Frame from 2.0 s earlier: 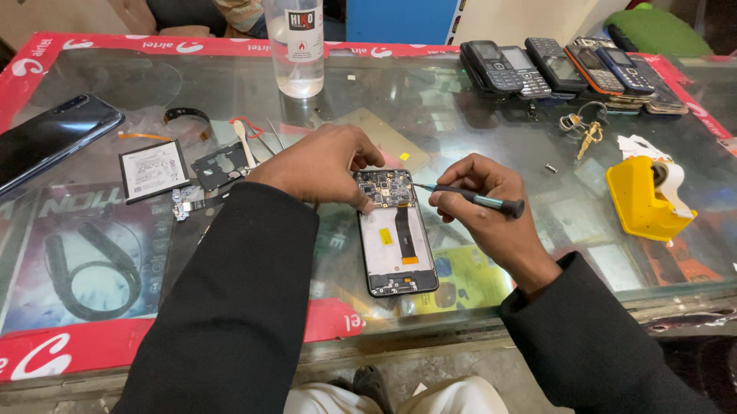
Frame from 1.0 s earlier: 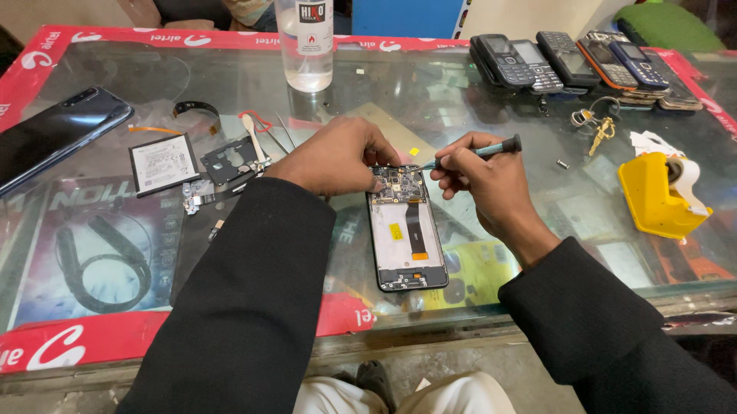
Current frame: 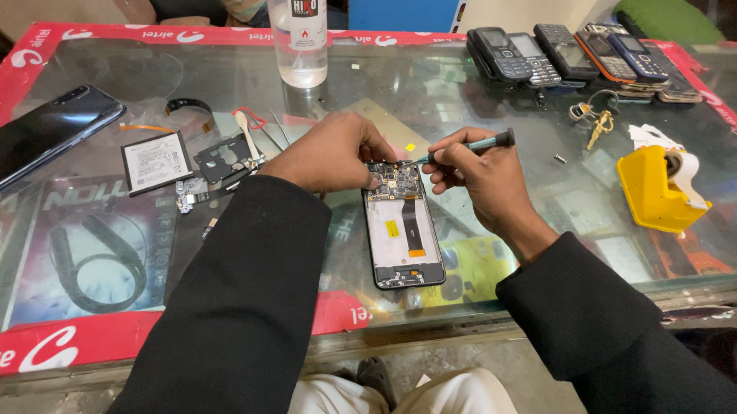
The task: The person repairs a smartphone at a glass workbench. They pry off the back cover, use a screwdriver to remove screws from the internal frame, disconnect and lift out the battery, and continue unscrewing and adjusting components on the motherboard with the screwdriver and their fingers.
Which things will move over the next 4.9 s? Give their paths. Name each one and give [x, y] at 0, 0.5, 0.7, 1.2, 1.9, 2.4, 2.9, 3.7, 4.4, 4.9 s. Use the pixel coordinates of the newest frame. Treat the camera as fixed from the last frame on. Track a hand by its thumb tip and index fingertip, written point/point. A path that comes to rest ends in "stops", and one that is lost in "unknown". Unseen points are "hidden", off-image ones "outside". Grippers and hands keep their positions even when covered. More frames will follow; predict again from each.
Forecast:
black and teal precision screwdriver: [464, 149] [466, 148] [472, 142] [470, 147] [463, 159] [450, 173] [437, 193] [429, 200] [488, 155] [477, 154]
left hand: [370, 184]/[389, 155] [373, 186]/[399, 151] [370, 182]/[408, 152] [373, 184]/[396, 156] [375, 181]/[390, 154] [379, 181]/[390, 156] [375, 180]/[386, 154] [372, 182]/[386, 155] [396, 152]/[397, 139] [404, 139]/[400, 133]
right hand: [444, 150]/[435, 154] [451, 147]/[440, 149] [458, 144]/[449, 141] [456, 149]/[442, 150] [431, 162]/[428, 155] [424, 176]/[425, 165] [411, 191]/[418, 175] [409, 198]/[412, 179] [462, 143]/[460, 136] [450, 145]/[446, 142]

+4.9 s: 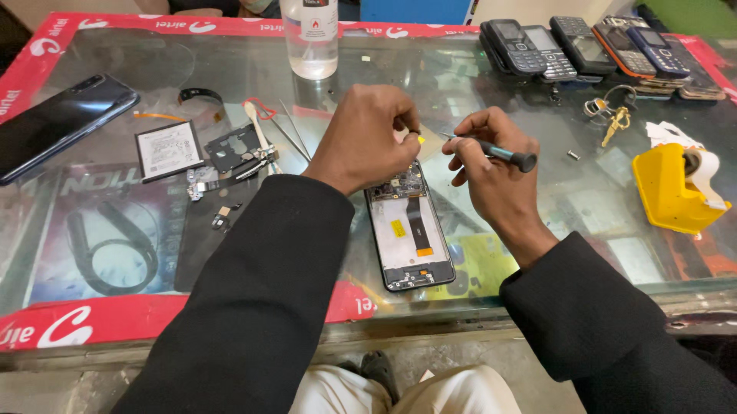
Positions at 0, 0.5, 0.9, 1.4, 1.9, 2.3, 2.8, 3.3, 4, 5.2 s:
black and teal precision screwdriver: [487, 149] [482, 150] [482, 150] [483, 150] [479, 153] [478, 147] [460, 139] [448, 129] [448, 127] [451, 235]
tiny black camera module: [411, 132] [400, 198] [206, 188] [201, 169] [203, 202] stops
left hand: [413, 133]/[410, 127] [379, 203]/[387, 187] [190, 197]/[190, 185] [190, 173]/[188, 152] [361, 139]/[379, 131] [389, 203]/[379, 156] [385, 218]/[375, 162] [386, 221]/[378, 165] [387, 221]/[378, 164] [389, 231]/[385, 163]
right hand: [460, 140]/[456, 136] [455, 140]/[454, 139] [458, 140]/[453, 138] [460, 141]/[453, 138] [451, 143]/[453, 139] [444, 150]/[441, 142] [443, 142]/[431, 150] [441, 123]/[427, 144] [441, 120]/[428, 141] [427, 231]/[436, 215]

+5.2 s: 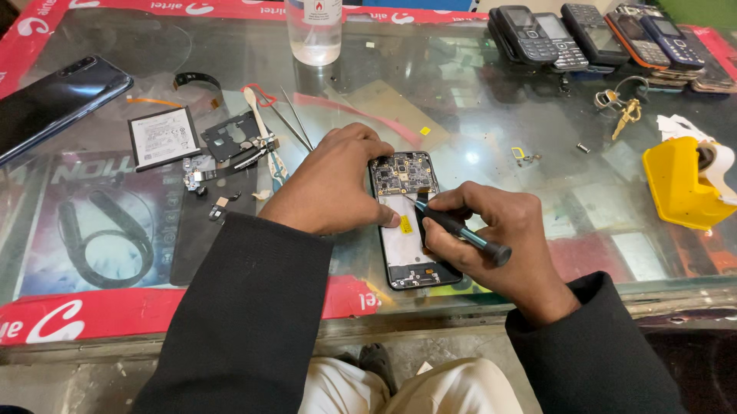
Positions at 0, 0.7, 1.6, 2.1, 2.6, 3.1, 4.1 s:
black and teal precision screwdriver: [456, 228] [445, 241] [443, 241] [439, 236] [443, 233] [441, 241] [463, 221]
left hand: [392, 223]/[389, 153] [390, 228]/[394, 159] [391, 218]/[393, 157] [388, 209]/[390, 156] [391, 202]/[390, 158] [387, 204]/[387, 163] [387, 213]/[387, 161]
right hand: [432, 224]/[441, 207] [421, 233]/[426, 220] [418, 233]/[424, 220] [415, 228]/[425, 216] [418, 227]/[425, 215] [423, 233]/[429, 214] [418, 209]/[431, 191]

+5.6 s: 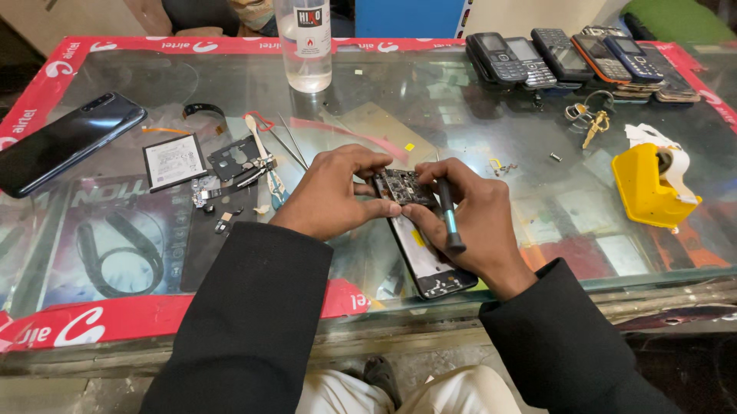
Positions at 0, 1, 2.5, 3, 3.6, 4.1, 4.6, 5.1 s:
black and teal precision screwdriver: [447, 207] [457, 192] [489, 190] [482, 194] [483, 196] [487, 200] [494, 192] [498, 184]
opened smartphone chassis: [421, 233] [406, 243] [418, 237] [433, 233] [433, 236] [436, 235] [438, 233] [443, 232]
left hand: [396, 213]/[390, 162] [382, 219]/[371, 179] [396, 210]/[381, 170] [411, 212]/[378, 169] [402, 214]/[398, 165] [418, 205]/[396, 164] [391, 188]/[406, 167] [391, 179]/[398, 153]
right hand: [409, 210]/[427, 179] [416, 227]/[431, 182] [439, 200]/[458, 176] [439, 194]/[455, 180] [434, 199]/[453, 189] [435, 198]/[458, 193] [437, 198]/[457, 190] [444, 198]/[464, 187]

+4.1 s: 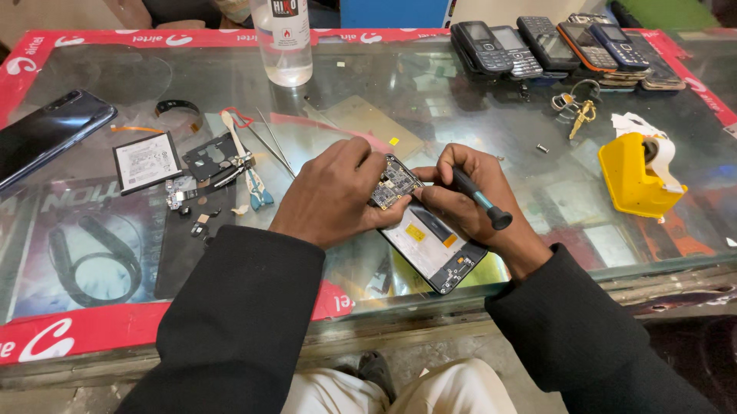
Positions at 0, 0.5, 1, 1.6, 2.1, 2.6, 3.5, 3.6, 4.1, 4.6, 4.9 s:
black and teal precision screwdriver: [474, 192] [481, 184] [485, 175] [473, 190] [472, 194] [485, 184] [493, 178] stops
opened smartphone chassis: [424, 229] [425, 227] [431, 226] [425, 230] [423, 232] [426, 227] [422, 217] stops
left hand: [405, 200]/[381, 158] [376, 183]/[391, 161] [376, 173]/[383, 146] [379, 173]/[384, 157] [380, 170]/[383, 155] [363, 188]/[386, 173] [401, 215]/[394, 165] [404, 214]/[396, 165] [385, 178]/[383, 133] [381, 187]/[386, 146] [379, 188]/[385, 146]
right hand: [422, 191]/[445, 186] [424, 191]/[444, 183] [431, 191]/[451, 179] [414, 207]/[443, 187] [412, 207]/[441, 189] [421, 193]/[449, 179] [429, 188]/[459, 171] stops

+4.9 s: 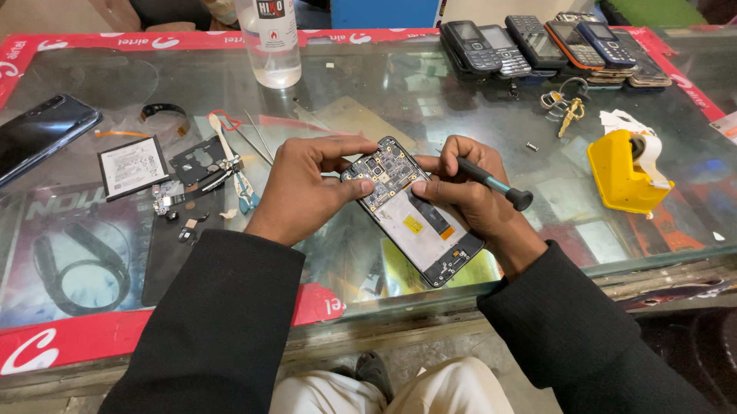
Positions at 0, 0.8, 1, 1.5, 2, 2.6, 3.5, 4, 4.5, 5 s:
black and teal precision screwdriver: [485, 178] [487, 177] [484, 180] [491, 174] [486, 173] [473, 177] [468, 191] [494, 163] [456, 174] [455, 175]
opened smartphone chassis: [415, 215] [406, 205] [403, 206] [394, 218] [394, 228] [386, 231] [377, 228] stops
phone motherboard: [385, 171] [382, 158] [382, 159] [377, 170] [379, 178] [376, 181] [367, 178] [364, 177] [365, 185] [365, 186]
left hand: [370, 190]/[376, 148] [358, 160]/[363, 136] [359, 160]/[362, 139] [352, 169]/[363, 146] [358, 173]/[372, 153] [352, 174]/[368, 155] [364, 184]/[369, 155] [360, 183]/[369, 153] [362, 189]/[363, 161] [363, 188]/[364, 163]
right hand: [419, 185]/[450, 169] [424, 183]/[453, 168] [422, 186]/[449, 171] [429, 177]/[456, 170] [428, 175]/[452, 168] [422, 175]/[442, 166] [411, 189]/[440, 171] [451, 153]/[424, 159] [418, 178]/[422, 185] [412, 183]/[419, 189]

